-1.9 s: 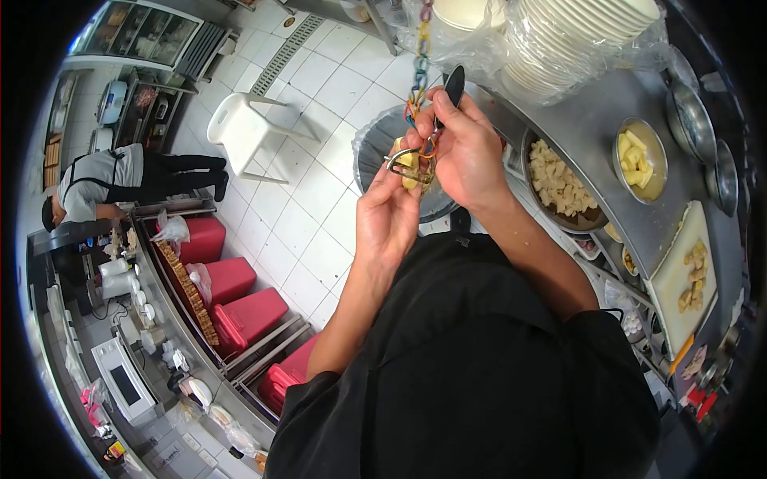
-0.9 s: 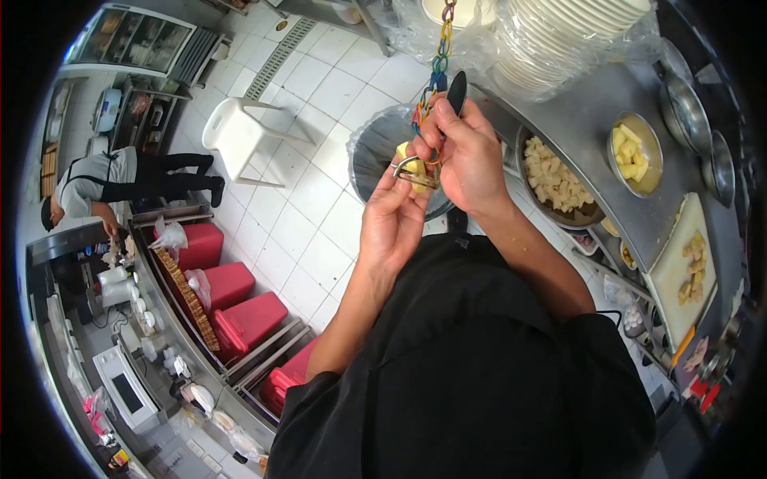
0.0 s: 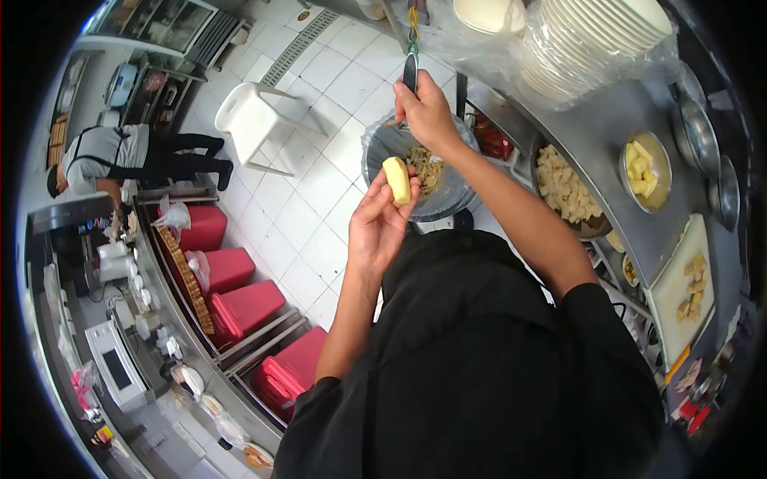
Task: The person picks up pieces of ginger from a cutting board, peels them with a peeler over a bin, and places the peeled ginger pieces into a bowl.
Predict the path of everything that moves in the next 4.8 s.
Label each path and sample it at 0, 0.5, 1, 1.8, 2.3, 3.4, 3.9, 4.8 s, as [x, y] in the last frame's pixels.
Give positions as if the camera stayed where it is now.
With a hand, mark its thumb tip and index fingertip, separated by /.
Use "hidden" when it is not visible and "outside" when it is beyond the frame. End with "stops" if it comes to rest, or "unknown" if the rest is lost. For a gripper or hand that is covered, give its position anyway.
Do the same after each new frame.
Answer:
black-handled peeler with colorful chain: [409, 96] [420, 116] [422, 107] [416, 113] [429, 120] [428, 135] [414, 93] [421, 94]
peeled yellow ginger piece: [397, 180] [395, 179] [413, 190] [388, 176] [399, 174] [409, 163] [413, 185] [404, 178]
left hand: [387, 181]/[398, 159] [383, 174]/[398, 148] [408, 192]/[412, 161] [384, 179]/[376, 154] [384, 167]/[394, 146] [401, 173]/[403, 142] [407, 193]/[412, 165] [396, 183]/[402, 158]
right hand: [400, 84]/[403, 89] [418, 84]/[407, 87] [410, 82]/[409, 86] [419, 76]/[412, 87] [434, 81]/[422, 92] [425, 96]/[425, 113] [407, 69]/[407, 77] [410, 76]/[413, 84]

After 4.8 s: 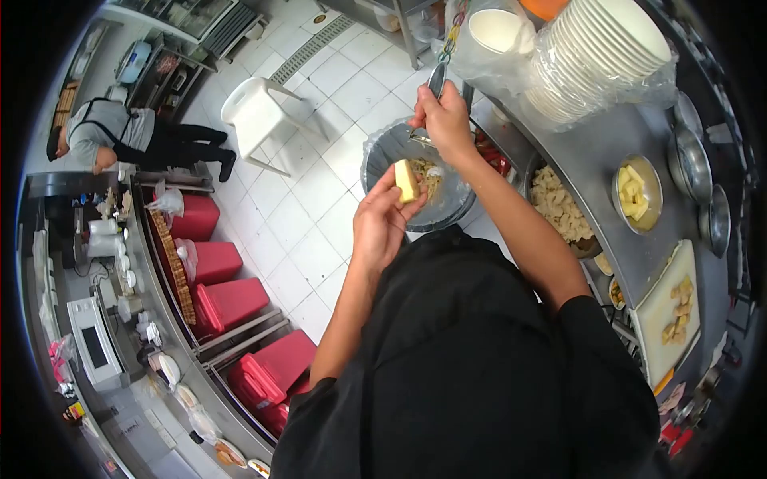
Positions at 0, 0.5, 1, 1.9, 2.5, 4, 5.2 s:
black-handled peeler with colorful chain: [430, 103] [425, 136] [432, 140] [416, 96] [429, 130] [410, 128] [446, 97]
peeled yellow ginger piece: [406, 181] [400, 165] [407, 163] [407, 178] [392, 166] [381, 176] [363, 181]
left hand: [398, 184]/[406, 162] [389, 165]/[400, 144] [395, 165]/[401, 144] [397, 183]/[407, 161] [384, 168]/[394, 148] [375, 184]/[379, 161] [362, 183]/[351, 162]
right hand: [421, 85]/[424, 93] [430, 98]/[424, 109] [439, 97]/[430, 110] [406, 78]/[408, 87] [431, 96]/[423, 109] [410, 95]/[405, 109] [447, 77]/[437, 78]

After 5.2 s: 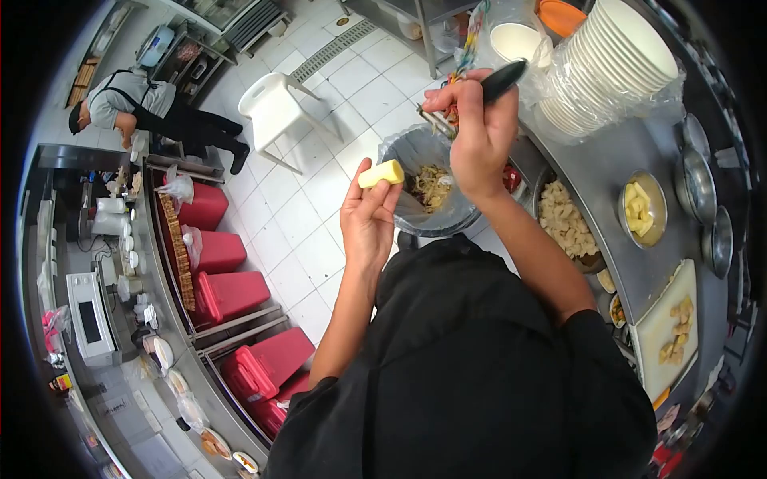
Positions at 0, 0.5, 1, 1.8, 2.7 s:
black-handled peeler with colorful chain: [470, 98] [458, 100] [466, 192] [561, 242] hidden
peeled yellow ginger piece: [381, 176] [367, 164] [455, 152] [663, 244] hidden
left hand: [381, 177]/[371, 157] [362, 166]/[360, 146] [452, 165]/[461, 115] [660, 250]/[672, 245] [674, 342]/[679, 350]
right hand: [472, 80]/[462, 81] [450, 95]/[443, 104] [458, 208]/[469, 201] [558, 255]/[561, 242] [598, 226]/[592, 211]

